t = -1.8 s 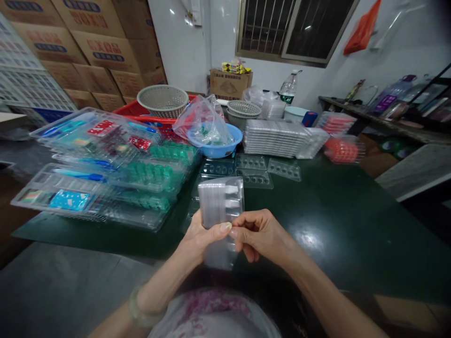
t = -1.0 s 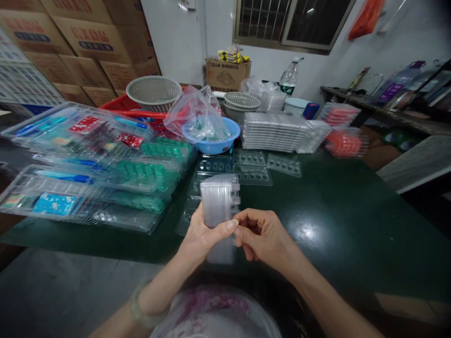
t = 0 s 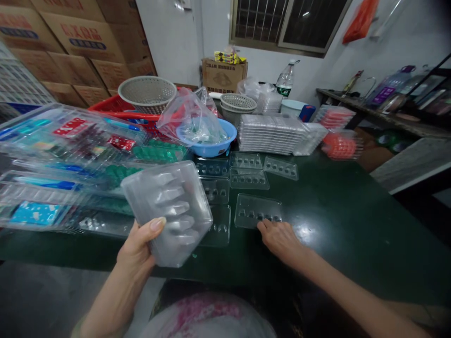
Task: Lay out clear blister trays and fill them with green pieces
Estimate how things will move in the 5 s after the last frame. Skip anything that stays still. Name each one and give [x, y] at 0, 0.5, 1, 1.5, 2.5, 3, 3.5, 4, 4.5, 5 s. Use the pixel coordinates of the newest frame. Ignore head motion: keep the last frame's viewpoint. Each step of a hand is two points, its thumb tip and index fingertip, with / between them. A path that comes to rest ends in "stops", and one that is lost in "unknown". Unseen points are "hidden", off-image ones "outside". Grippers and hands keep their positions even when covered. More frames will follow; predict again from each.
stack of clear blister trays: [169, 212] [178, 216] [189, 226] [192, 227] [189, 230] [203, 232] [228, 227] [227, 229] [228, 230] [230, 225]
clear blister tray: [258, 212] [253, 205] [263, 208] [264, 207] [263, 208] [255, 201] [262, 206] stops
left hand: [165, 221]/[160, 216] [173, 224]/[175, 213] [179, 234]/[181, 226] [182, 236]/[186, 225] [180, 239]/[182, 227] [197, 239]/[201, 225] [229, 225]/[227, 215] [237, 233]/[238, 226] [240, 233]/[241, 226] [235, 224]/[227, 210]
right hand: [270, 231]/[265, 234] [259, 220]/[260, 223] [266, 222]/[266, 226] [266, 221]/[264, 227] [265, 223]/[265, 227] [266, 215]/[259, 218] [236, 244]/[238, 246] [237, 242]/[239, 252] [239, 241]/[240, 249] [284, 230]/[284, 238]

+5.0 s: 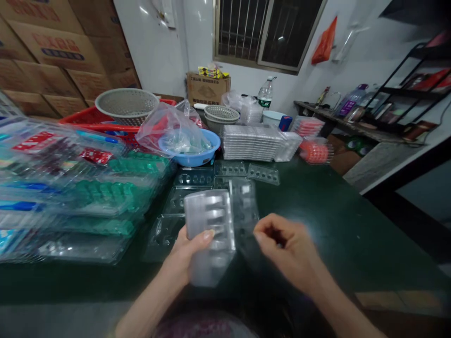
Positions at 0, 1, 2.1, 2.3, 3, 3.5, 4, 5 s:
stack of clear blister trays: [210, 236] [209, 232] [225, 236] [202, 226] [218, 233] [227, 246] [225, 248] [227, 254]
clear blister tray: [245, 218] [269, 187] stops
clear blister tray: hidden hidden [253, 240] [282, 215] [284, 212] stops
left hand: [213, 234]/[208, 221] [217, 228]/[212, 218] [226, 232]/[220, 222] [205, 224]/[202, 215] [225, 230]/[219, 219] [237, 244]/[238, 240] [235, 246]/[235, 242] [235, 254]/[232, 245]
right hand: [259, 236]/[259, 243] [262, 204]/[260, 204] [262, 246]/[262, 251] [309, 240]/[307, 245] [278, 231]/[274, 228] [235, 259]/[238, 274] [232, 263]/[237, 280] [233, 273]/[230, 282]

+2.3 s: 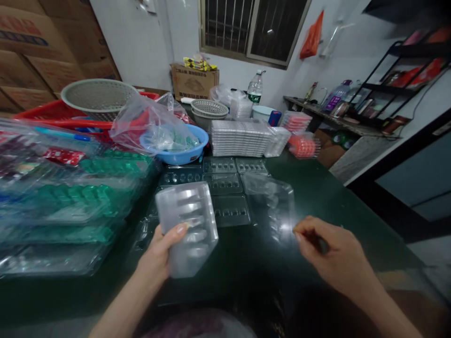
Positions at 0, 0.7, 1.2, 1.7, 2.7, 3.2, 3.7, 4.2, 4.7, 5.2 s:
stack of clear blister trays: [187, 228] [205, 235] [212, 252] [209, 255] [211, 262] [212, 261] [214, 261] [217, 263] [214, 252] [227, 234]
clear blister tray: hidden hidden hidden hidden hidden hidden hidden hidden [286, 240] [316, 247]
left hand: [189, 227]/[188, 217] [211, 232]/[206, 220] [223, 246]/[225, 241] [221, 248]/[223, 243] [221, 257]/[219, 247] [221, 255]/[221, 255] [223, 255]/[219, 251] [220, 261]/[217, 246] [198, 238]/[210, 235] [207, 223]/[212, 214]
right hand: [296, 236]/[294, 241] [267, 228]/[263, 225] [221, 262]/[224, 277] [218, 266]/[223, 283] [219, 277]/[216, 287] [220, 272]/[217, 286] [222, 272]/[221, 286] [227, 282]/[227, 292] [308, 253]/[317, 264] [332, 268]/[331, 271]

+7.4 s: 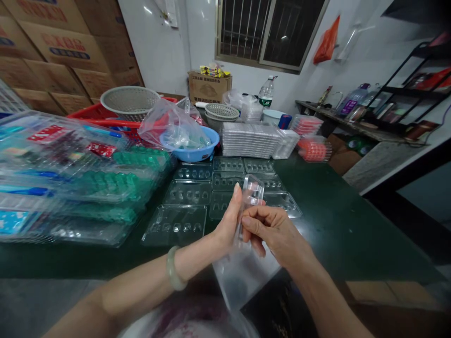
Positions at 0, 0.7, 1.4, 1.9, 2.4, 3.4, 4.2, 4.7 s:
clear blister tray: [251, 207] [248, 207] [256, 206] [257, 205] [257, 206] [258, 205] [258, 204] [260, 201]
left hand: [233, 187]/[262, 197] [241, 189]/[259, 194] [249, 183]/[273, 200] [246, 183]/[276, 203] [247, 184]/[265, 191] [246, 186]/[278, 210] [246, 184]/[279, 216] [259, 188]/[276, 200]
right hand: [245, 216]/[245, 233] [245, 217]/[245, 228] [254, 213]/[254, 227] [252, 211]/[251, 226] [255, 211]/[251, 225] [253, 212]/[252, 225] [254, 211]/[253, 225] [255, 212]/[256, 223]

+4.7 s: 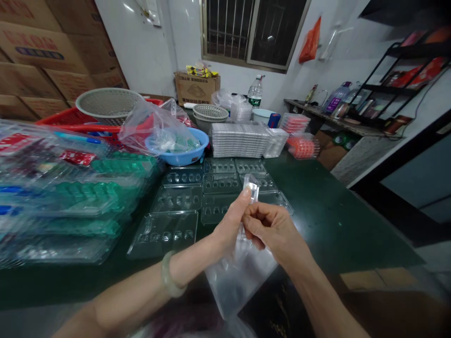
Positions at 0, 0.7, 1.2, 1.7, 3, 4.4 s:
stack of clear blister trays: [240, 274] [240, 274] [240, 274] [240, 274] [255, 272] [220, 281]
clear blister tray: [250, 205] [296, 162] [276, 163] stops
clear blister tray: hidden [234, 201] [234, 191] [261, 178] [287, 181] [287, 181]
left hand: [248, 191]/[266, 202] [228, 184]/[233, 181] [230, 181]/[229, 174] [267, 175]/[267, 174] [242, 265]/[244, 235] [222, 230]/[237, 233]
right hand: [245, 217]/[247, 229] [293, 176]/[292, 177] [285, 166]/[285, 162] [275, 199]/[274, 201] [270, 299]/[257, 305] [250, 270]/[249, 247]

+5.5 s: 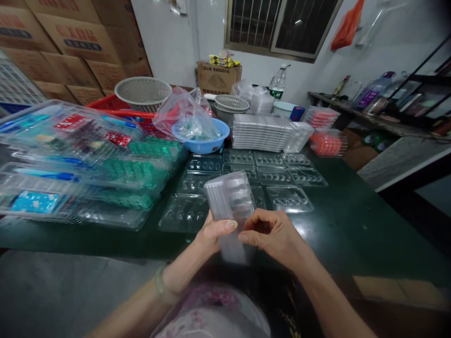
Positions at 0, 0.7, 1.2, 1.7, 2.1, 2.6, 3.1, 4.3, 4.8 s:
stack of clear blister trays: [231, 214] [236, 217] [236, 216] [242, 212] [217, 203] [233, 210] [260, 225] [239, 206] [251, 217]
clear blister tray: hidden hidden hidden hidden [350, 192] [328, 195] stops
clear blister tray: hidden hidden hidden hidden hidden hidden hidden [346, 215] [353, 223]
left hand: [233, 223]/[242, 204] [241, 226]/[250, 213] [243, 226]/[250, 213] [249, 212]/[243, 200] [220, 199]/[216, 196] [241, 206]/[235, 200] [270, 225]/[276, 216] [245, 205]/[241, 199] [258, 218]/[253, 207]
right hand: [240, 235]/[246, 235] [243, 230]/[249, 235] [245, 228]/[250, 234] [266, 220]/[262, 228] [363, 216]/[355, 216] [337, 204]/[333, 198] [270, 232]/[272, 237] [375, 254]/[367, 255] [385, 247]/[367, 238]

